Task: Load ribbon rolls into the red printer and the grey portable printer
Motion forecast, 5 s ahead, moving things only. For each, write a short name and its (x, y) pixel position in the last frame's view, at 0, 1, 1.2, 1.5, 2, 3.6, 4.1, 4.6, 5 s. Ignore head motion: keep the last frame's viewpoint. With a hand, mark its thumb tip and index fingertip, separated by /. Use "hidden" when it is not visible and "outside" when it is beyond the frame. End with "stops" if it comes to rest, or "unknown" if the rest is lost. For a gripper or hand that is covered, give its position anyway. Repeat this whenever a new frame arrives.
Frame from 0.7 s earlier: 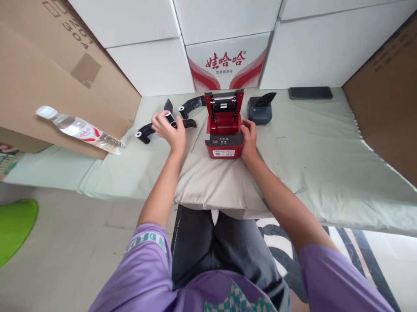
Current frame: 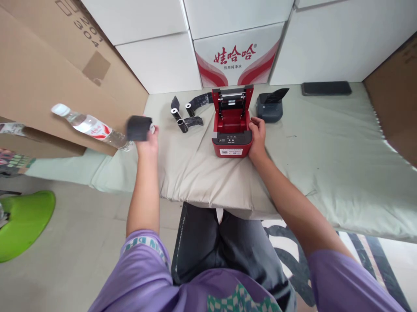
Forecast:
red printer with black lid: (231, 133) (232, 133) (232, 133) (233, 134) (233, 132) (229, 101) stops
black ribbon roll: (139, 128) (233, 127) (233, 126) (232, 130) (231, 129) hidden hidden hidden hidden
grey portable printer: (270, 107) (270, 107) (270, 107) (270, 107) (270, 107) (270, 107) (265, 107) (256, 123) (250, 137)
left hand: (140, 120)/(144, 113) (237, 116)/(231, 127) (227, 127)/(226, 129) (232, 133)/(228, 136) (228, 133)/(225, 133) (215, 102)/(216, 87) (212, 103)/(211, 94) (233, 129)/(235, 128) (232, 138)/(237, 129)
right hand: (251, 120)/(251, 119) (251, 119)/(251, 117) (253, 116)/(252, 109) (253, 115)/(251, 104) (253, 94)/(249, 89) (225, 120)/(234, 100) (247, 110)/(251, 105) unknown

